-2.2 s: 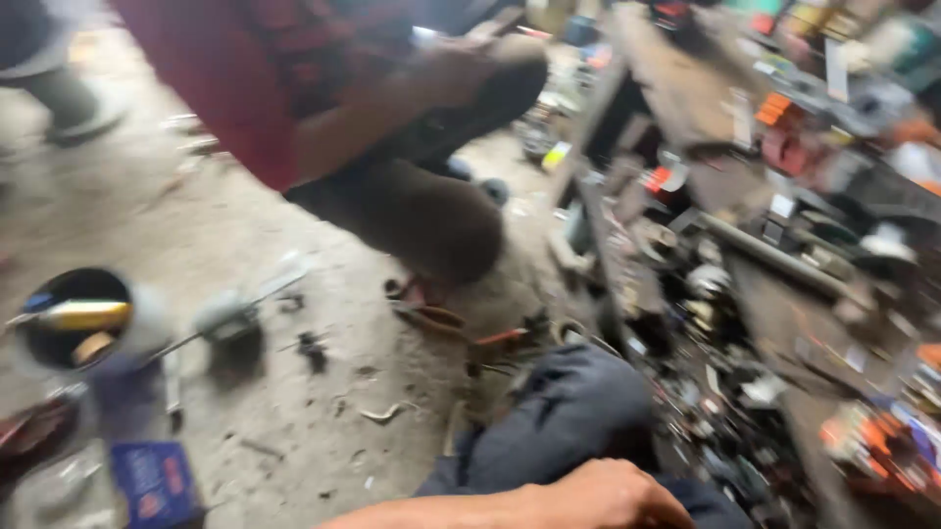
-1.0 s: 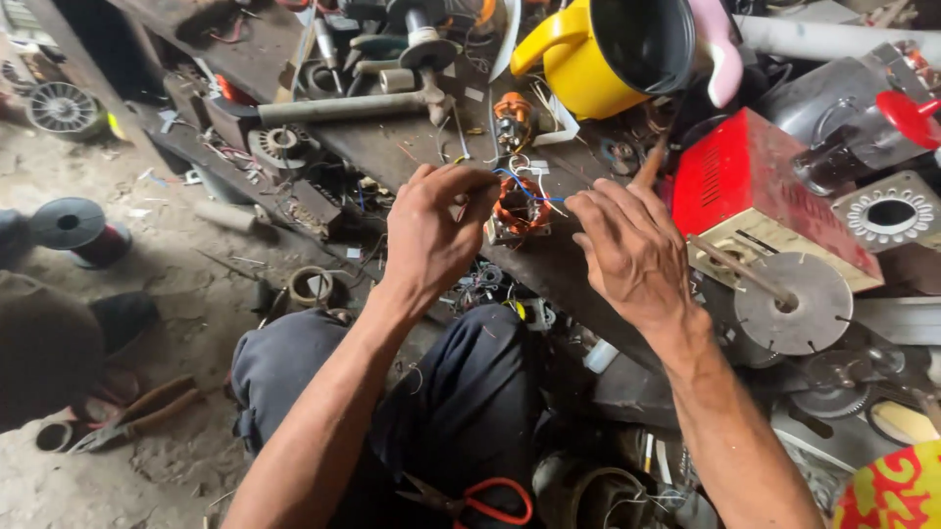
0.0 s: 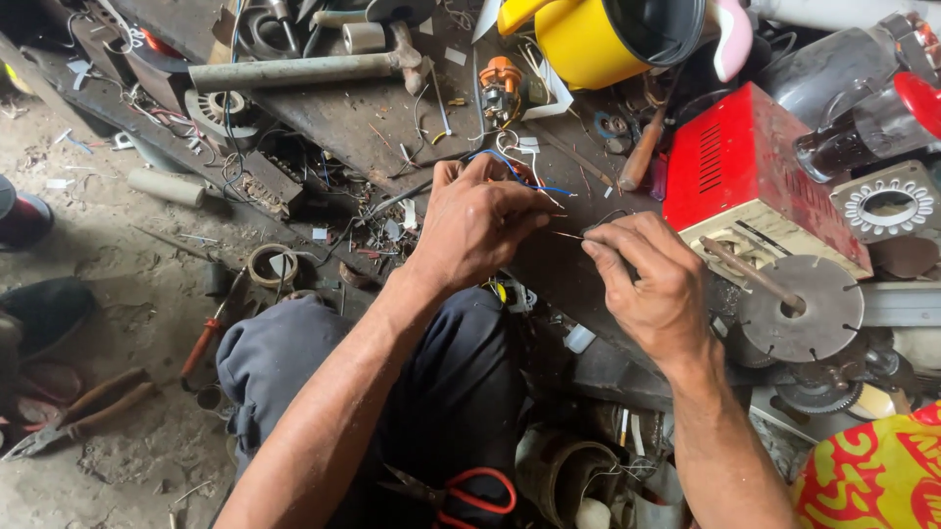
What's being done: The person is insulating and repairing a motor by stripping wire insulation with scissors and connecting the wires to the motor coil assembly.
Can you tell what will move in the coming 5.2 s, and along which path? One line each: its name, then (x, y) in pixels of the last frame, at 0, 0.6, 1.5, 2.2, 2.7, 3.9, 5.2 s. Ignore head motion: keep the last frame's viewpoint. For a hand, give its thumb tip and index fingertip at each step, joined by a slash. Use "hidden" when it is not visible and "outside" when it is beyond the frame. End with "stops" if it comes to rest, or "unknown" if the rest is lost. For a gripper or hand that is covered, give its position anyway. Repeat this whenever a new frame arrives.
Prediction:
right hand: (588, 240)/(585, 238) (576, 205)/(578, 207) (558, 219)/(554, 222) (553, 232)/(544, 235) (553, 236)/(548, 239) (555, 232)/(552, 231) (564, 217)/(560, 220)

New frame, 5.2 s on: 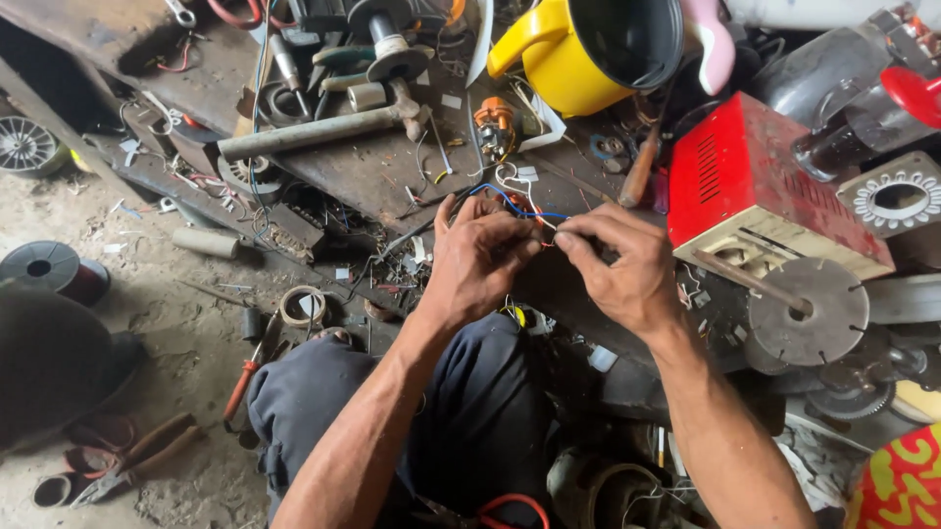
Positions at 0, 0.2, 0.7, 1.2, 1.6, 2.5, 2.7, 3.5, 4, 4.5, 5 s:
small black component with wire leads: hidden hidden hidden hidden (601, 251) (601, 251) (601, 251) (557, 362) (497, 370) (427, 415) (423, 397)
left hand: (536, 249)/(538, 241) (535, 247)/(535, 237) (538, 249)/(540, 238) (531, 238)/(529, 229) (476, 234)/(462, 198) (331, 186)/(322, 159) (352, 186)/(350, 164) (550, 393)/(550, 378) (475, 426)/(469, 443) (425, 425)/(439, 435) (420, 430)/(431, 421)
right hand: (560, 237)/(556, 241) (560, 248)/(553, 255) (551, 244)/(553, 245) (553, 247)/(577, 213) (522, 423)/(525, 415) (619, 329)/(626, 317) (640, 283)/(649, 254) (571, 365)/(566, 353) (515, 384)/(511, 364) (507, 438)/(506, 418) outside/(516, 509)

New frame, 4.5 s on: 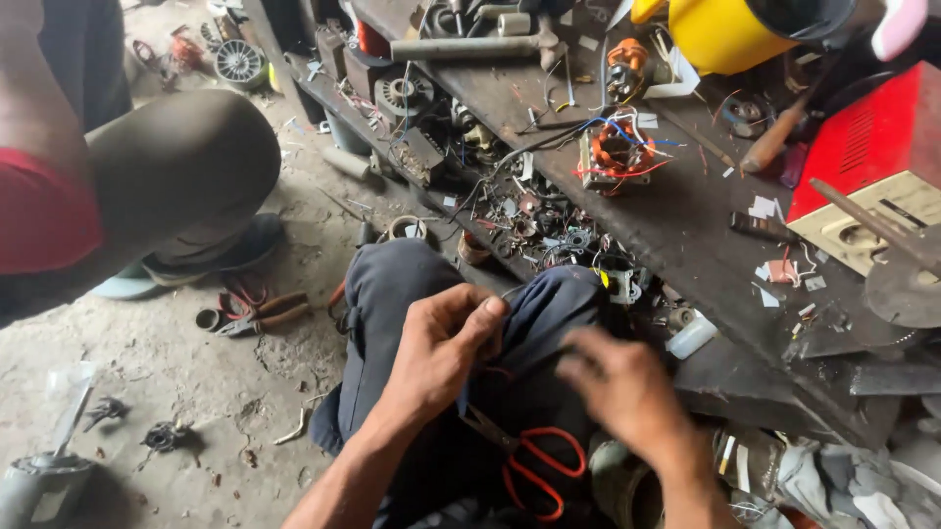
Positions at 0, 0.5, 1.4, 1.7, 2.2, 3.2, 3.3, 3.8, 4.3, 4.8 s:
red-handled scissors: (522, 453) (543, 451) (511, 352) (514, 354) (518, 358) (509, 355) (510, 355) (513, 358) (514, 380) (506, 388)
small black component with wire leads: (497, 316) (497, 299) (472, 335) (474, 337) (475, 343) (472, 349) (473, 349) (473, 351) (468, 403) (466, 404)
left hand: (497, 305)/(507, 322) (491, 310)/(503, 308) (471, 345)/(480, 332) (471, 344)/(479, 336) (473, 352)/(480, 344) (470, 347)/(477, 343) (470, 348)/(480, 340) (471, 349)/(485, 346) (480, 352)/(492, 365) (473, 345)/(488, 353)
right hand: (566, 366)/(568, 353) (543, 477)/(553, 453) (480, 388)/(510, 335) (480, 390)/(514, 342) (488, 391)/(524, 352) (479, 389)/(515, 343) (477, 388)/(518, 347) (478, 393)/(521, 347) (475, 397)/(507, 372) (501, 399)/(474, 401)

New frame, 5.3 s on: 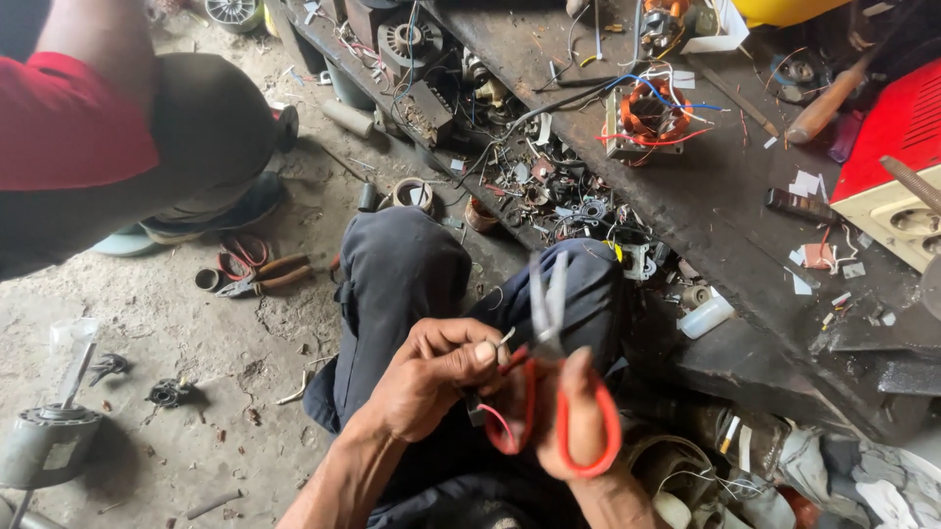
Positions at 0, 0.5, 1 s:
red-handled scissors: (548, 370) (534, 436) (534, 436)
small black component with wire leads: (479, 408) (510, 348) (593, 304)
left hand: (490, 350)/(504, 362) (519, 354)/(527, 346) (586, 318)/(600, 307)
right hand: (592, 362)/(516, 402) (555, 416)/(545, 394) (613, 320)/(605, 316)

